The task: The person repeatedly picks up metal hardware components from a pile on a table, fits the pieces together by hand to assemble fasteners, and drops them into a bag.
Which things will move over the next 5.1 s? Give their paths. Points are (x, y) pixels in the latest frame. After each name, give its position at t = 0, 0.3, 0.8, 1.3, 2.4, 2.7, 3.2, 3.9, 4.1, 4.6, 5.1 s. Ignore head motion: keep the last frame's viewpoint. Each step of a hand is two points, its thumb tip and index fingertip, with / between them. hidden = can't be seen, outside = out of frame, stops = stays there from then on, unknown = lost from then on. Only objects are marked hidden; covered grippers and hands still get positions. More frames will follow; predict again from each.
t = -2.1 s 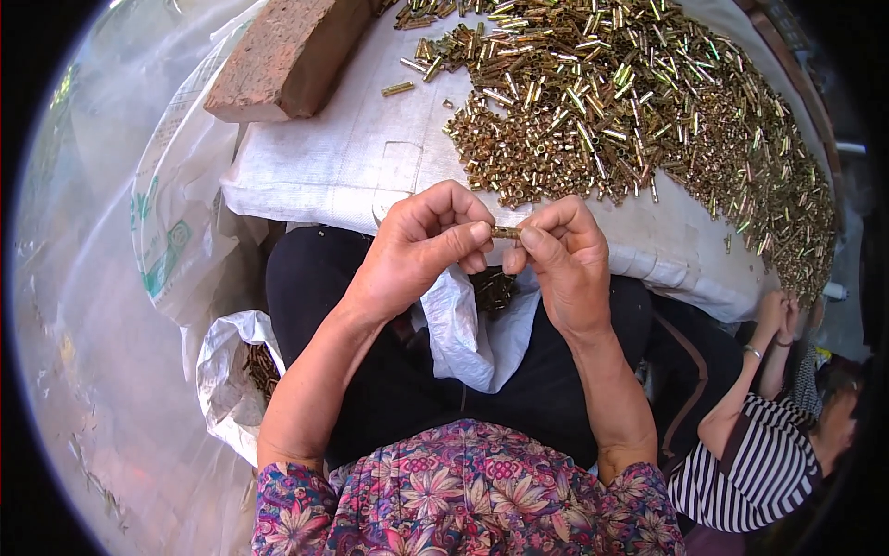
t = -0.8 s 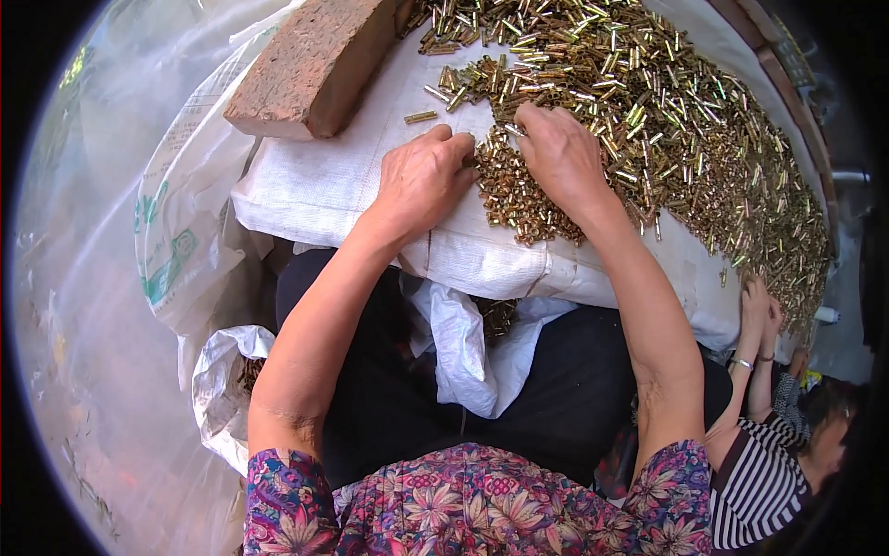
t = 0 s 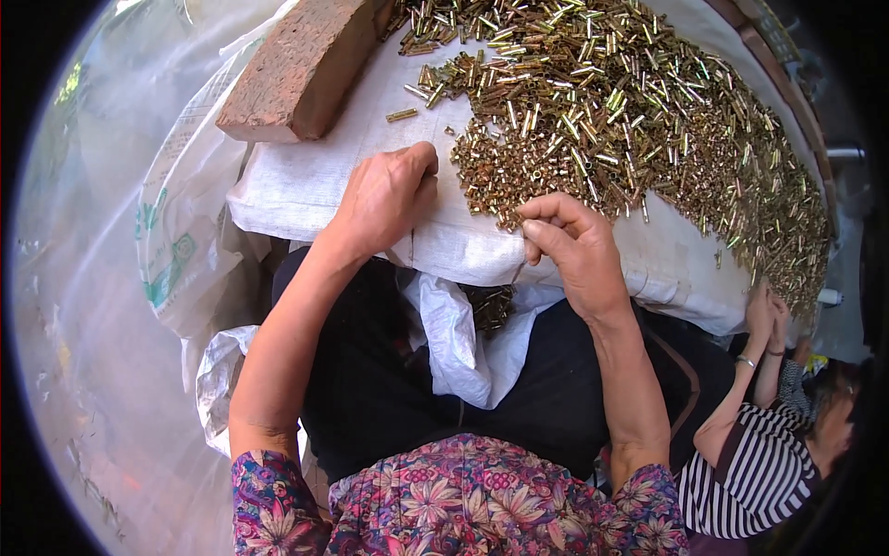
brass anchor sleeve: (520, 222) (500, 231) (484, 241) (502, 284) hidden hidden hidden hidden hidden hidden hidden
brass anchor sleeve: hidden hidden hidden hidden hidden (530, 163) (503, 227) (503, 255) (502, 264) (506, 278) (505, 319)
left hand: (428, 180)/(420, 176) (452, 216)/(456, 211) (465, 234)/(468, 232) (485, 275)/(490, 274) (439, 133)/(442, 129) (442, 163)/(445, 163) (476, 227)/(479, 222) (481, 255)/(479, 255) (480, 254)/(481, 258) (490, 281)/(483, 283) (487, 310)/(487, 305)
right hand: (528, 224)/(519, 216) (513, 235)/(502, 228) (502, 247)/(498, 238) (519, 280)/(515, 278) (514, 120)/(509, 105) (532, 155)/(528, 143) (530, 216)/(524, 216) (532, 249)/(527, 253) (531, 258)/(528, 261) (525, 276)/(525, 278) (536, 311)/(522, 306)

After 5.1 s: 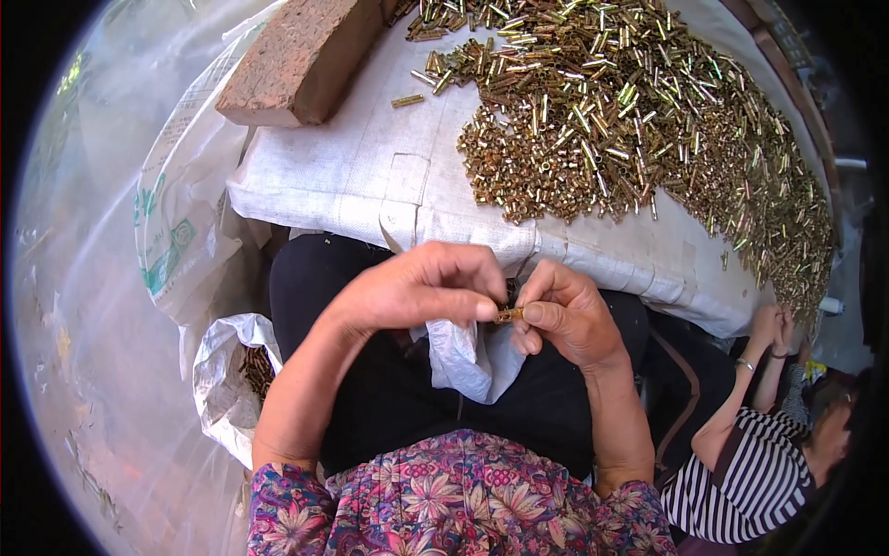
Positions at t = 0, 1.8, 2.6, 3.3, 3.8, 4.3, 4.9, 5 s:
brass anchor sleeve: hidden (500, 229) (505, 260) hidden hidden hidden hidden hidden
brass anchor sleeve: hidden hidden hidden hidden (530, 120) (531, 169) (463, 210) (454, 217)
left hand: (492, 305)/(491, 300) (473, 226)/(485, 219) (488, 250)/(486, 252) (440, 191)/(434, 179) (462, 137)/(462, 123) (463, 127)/(456, 125) (438, 114)/(433, 131) (438, 134)/(433, 146)
right hand: (542, 307)/(527, 302) (512, 240)/(512, 233) (513, 269)/(516, 260) (557, 175)/(555, 174) (534, 127)/(540, 119) (558, 164)/(550, 156) (481, 212)/(480, 211) (471, 219)/(473, 213)

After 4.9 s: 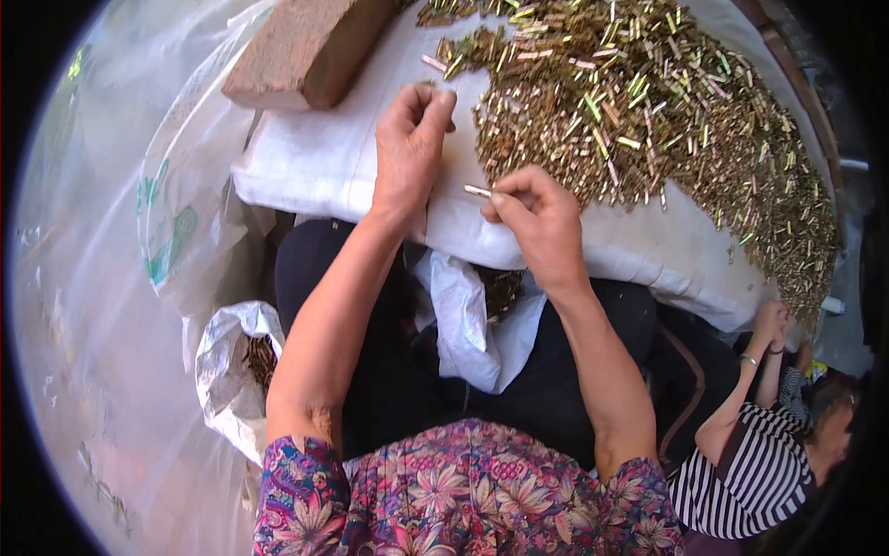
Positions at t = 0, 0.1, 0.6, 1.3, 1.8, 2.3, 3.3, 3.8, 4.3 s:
brass anchor sleeve: (478, 192) (469, 199) (501, 220) (571, 288) (551, 286) (540, 293) (529, 286) stops
white woven bag of fasteners: (481, 322) (481, 322) (481, 322) (470, 312) (466, 309) (467, 315) (466, 309) (472, 317) (472, 317)
left hand: (454, 95)/(449, 113) (454, 116)/(448, 127) (491, 301)/(491, 292) (421, 358)/(428, 338) (444, 311)/(444, 293) (499, 356)/(504, 342) (490, 330)/(490, 325) (490, 323)/(490, 318) (485, 320)/(484, 317)
right hand: (496, 195)/(495, 193) (485, 202)/(488, 196) (504, 225)/(500, 207) (588, 277)/(586, 273) (562, 282)/(566, 277) (551, 292)/(554, 285) (540, 280)/(539, 278) stops

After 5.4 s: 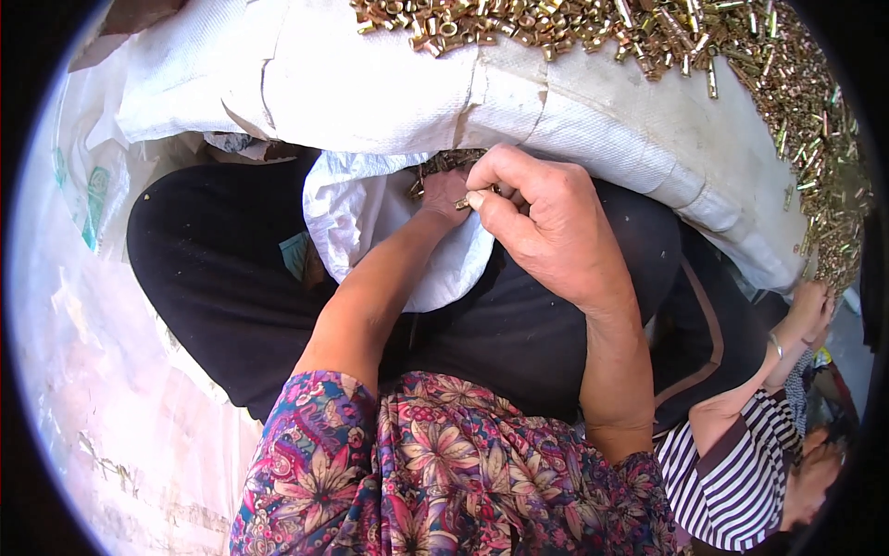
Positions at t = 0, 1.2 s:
brass anchor sleeve: (467, 202) (484, 239)
left hand: (479, 190)/(472, 181) (429, 239)/(447, 224)
right hand: (482, 196)/(482, 192) (527, 242)/(517, 224)

